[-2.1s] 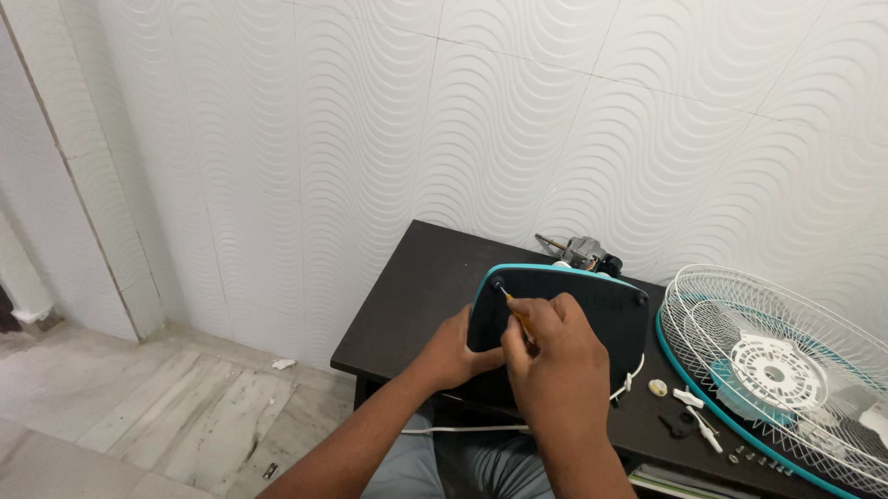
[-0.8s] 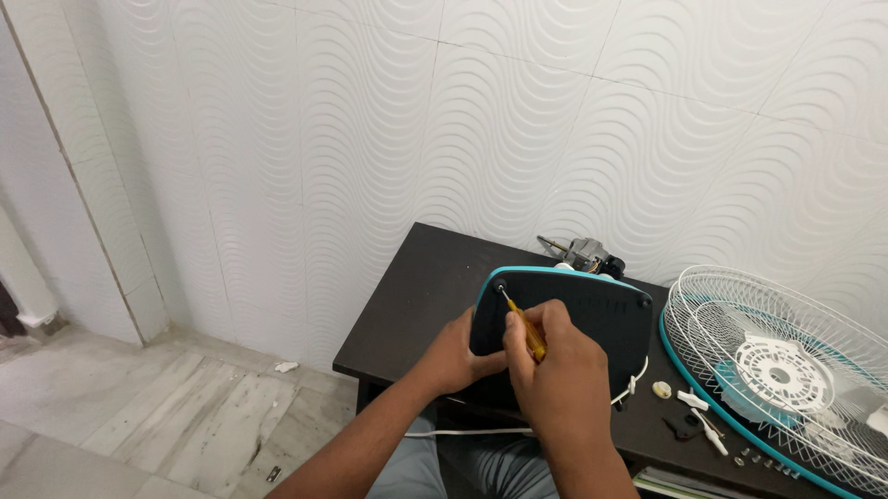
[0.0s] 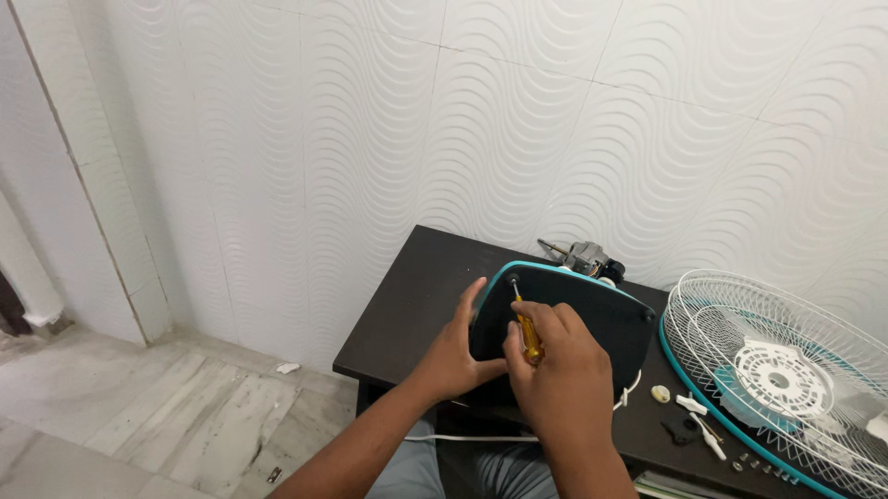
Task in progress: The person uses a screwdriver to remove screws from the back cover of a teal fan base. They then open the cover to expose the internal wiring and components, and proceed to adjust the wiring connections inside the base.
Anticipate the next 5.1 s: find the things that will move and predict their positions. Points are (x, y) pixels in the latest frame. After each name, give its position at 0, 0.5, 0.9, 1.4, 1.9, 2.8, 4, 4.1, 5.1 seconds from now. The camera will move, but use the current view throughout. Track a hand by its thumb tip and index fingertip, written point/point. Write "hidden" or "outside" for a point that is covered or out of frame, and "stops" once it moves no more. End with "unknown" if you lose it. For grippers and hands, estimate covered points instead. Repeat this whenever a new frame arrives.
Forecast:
yellow screwdriver: (526, 327) (525, 321) (529, 323) (525, 328) (523, 326) (549, 362) (556, 435) (563, 435) (634, 450)
black rubber foot with screw: (512, 279) (506, 277) (503, 282) (504, 285) (504, 286) (495, 288) (520, 451) (523, 450) (591, 461)
left hand: (515, 365)/(480, 279) (505, 294)/(512, 258) (504, 290)/(507, 270) (506, 290)/(504, 272) (503, 289)/(503, 274) (496, 294)/(497, 277) (510, 450)/(529, 446) (514, 450)/(531, 446) (585, 460)/(597, 453)
right hand: (510, 328)/(519, 305) (511, 324)/(516, 301) (515, 314)/(525, 310) (511, 313)/(524, 317) (506, 318)/(523, 303) (539, 362)/(543, 342) (529, 464)/(530, 436) (535, 463)/(535, 437) (595, 472)/(604, 460)

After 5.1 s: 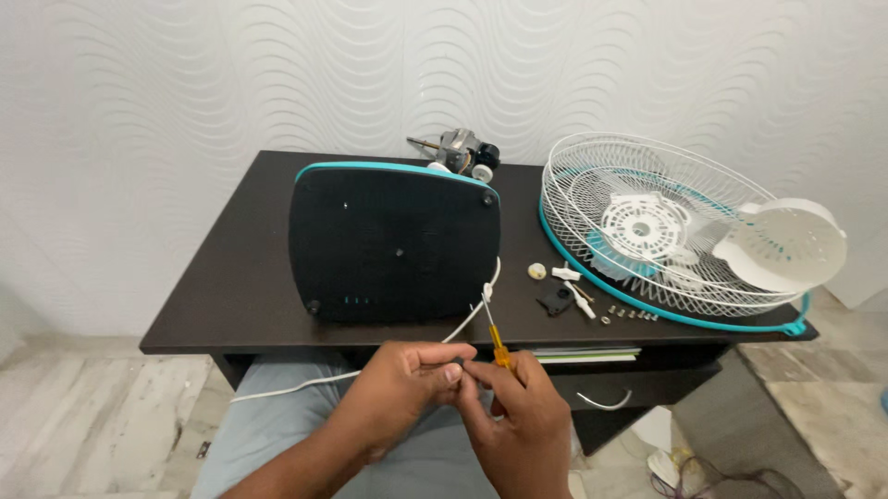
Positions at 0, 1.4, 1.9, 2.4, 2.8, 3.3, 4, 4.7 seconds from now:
yellow screwdriver: (497, 342) (662, 276) (655, 274) (657, 253) (480, 335) (345, 339) (355, 343) (352, 362)
black rubber foot with screw: (459, 365) (644, 320) (636, 318) (623, 323) stops
black rubber foot with screw: (314, 305) (314, 305) (314, 305) (314, 305) (314, 305) (314, 305) (329, 308) (333, 312)
left hand: (458, 364)/(475, 352) (226, 273)/(239, 278) (251, 269)/(260, 272) (245, 243)/(256, 242) (285, 235)/(311, 235) (335, 264)/(342, 269) (349, 269)/(345, 275) (350, 272)/(348, 274)
right hand: (461, 375)/(470, 361) (647, 321)/(652, 306) (643, 315)/(648, 305) (648, 317)/(645, 261) (479, 369)/(494, 325) (358, 353)/(356, 319) (369, 356)/(359, 333) (360, 362)/(338, 382)

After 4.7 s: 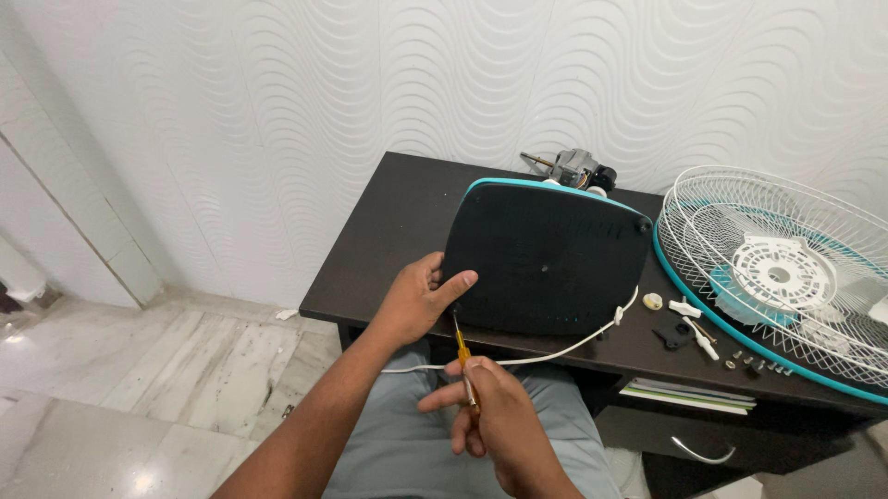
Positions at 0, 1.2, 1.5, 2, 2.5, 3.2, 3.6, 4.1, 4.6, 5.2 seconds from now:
yellow screwdriver: (465, 359) (455, 363) (469, 364) (467, 351) (475, 364) (478, 357) stops
left hand: (474, 275)/(466, 276) (477, 280)/(465, 277) (477, 279)/(465, 277) (481, 286)/(463, 285) (482, 284)/(467, 279) (446, 319)/(480, 297) (463, 323)/(472, 309) (468, 324)/(460, 312) stops
right hand: (474, 360)/(448, 375) (463, 350)/(444, 368) (476, 343)/(440, 346) (464, 360)/(461, 354) (470, 381)/(476, 351) (470, 369)/(483, 338) (477, 354)/(488, 352) (473, 360)/(482, 340) (474, 356)/(483, 338) (463, 348)/(478, 349)

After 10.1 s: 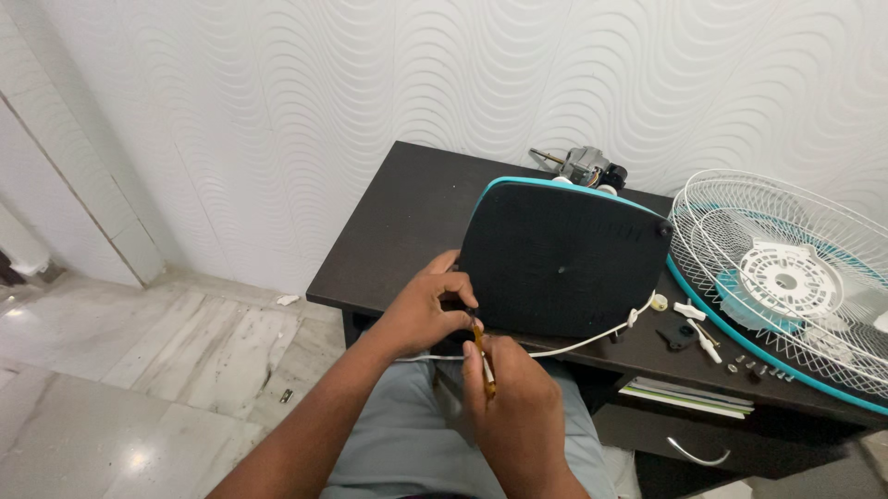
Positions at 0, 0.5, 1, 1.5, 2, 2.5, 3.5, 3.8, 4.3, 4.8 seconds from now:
yellow screwdriver: (484, 358) (488, 358) (488, 362) (492, 362) (505, 358) (509, 360) (502, 352) (506, 353) (543, 342) (540, 323)
left hand: (472, 325)/(463, 309) (474, 325)/(473, 310) (476, 324)/(482, 309) stops
right hand: (468, 352)/(481, 352) (470, 351)/(487, 342) (470, 354)/(478, 339) (476, 356)/(480, 336) (488, 345)/(494, 344) (492, 342)/(496, 352) (486, 345)/(501, 338) (493, 348)/(500, 339) (532, 343)/(534, 320) (518, 353)/(503, 316)

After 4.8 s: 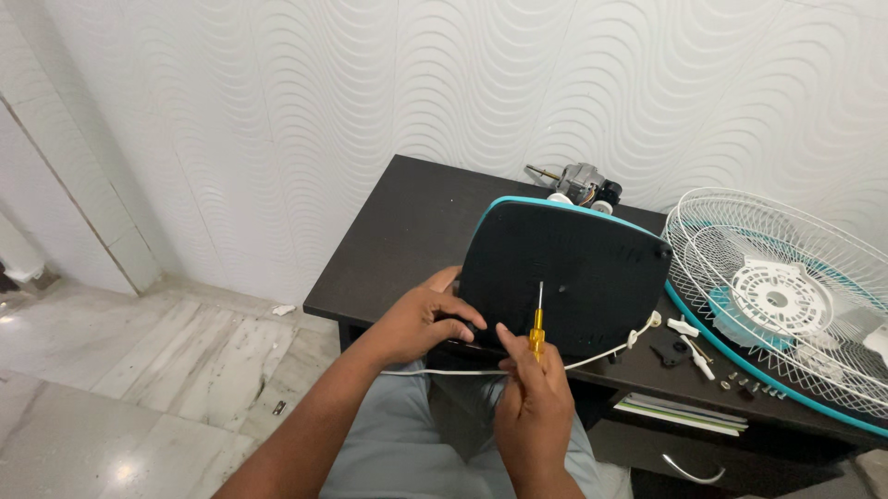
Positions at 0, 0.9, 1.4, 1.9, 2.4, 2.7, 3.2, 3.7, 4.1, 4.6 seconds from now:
yellow screwdriver: (537, 334) (512, 307) (537, 324) (538, 359) (592, 390) (609, 388) (614, 397) (610, 391) (615, 386) (613, 393)
teal fan base with black cover: (562, 280) (558, 270) (545, 266) stops
black rubber foot with screw: (476, 331) (474, 320) (435, 298) (503, 379) (550, 410) (569, 408) (573, 405) (565, 411) (571, 403) (576, 403)
left hand: (471, 340)/(483, 324) (474, 321)/(476, 309) (434, 304)/(446, 295) (501, 387)/(504, 370) (543, 402)/(548, 386) (563, 404)/(567, 387) (570, 406)/(568, 398) (562, 405)/(560, 396) (568, 400)/(571, 397) (567, 394)/(564, 389)
right hand: (515, 364)/(501, 327) (476, 333)/(483, 318) (500, 346)/(504, 334) (511, 389)/(511, 365) (545, 424)/(561, 400) (563, 414)/(576, 397) (575, 414)/(573, 397) (571, 414)/(569, 406) (574, 404)/(571, 396) (578, 414)/(583, 399)

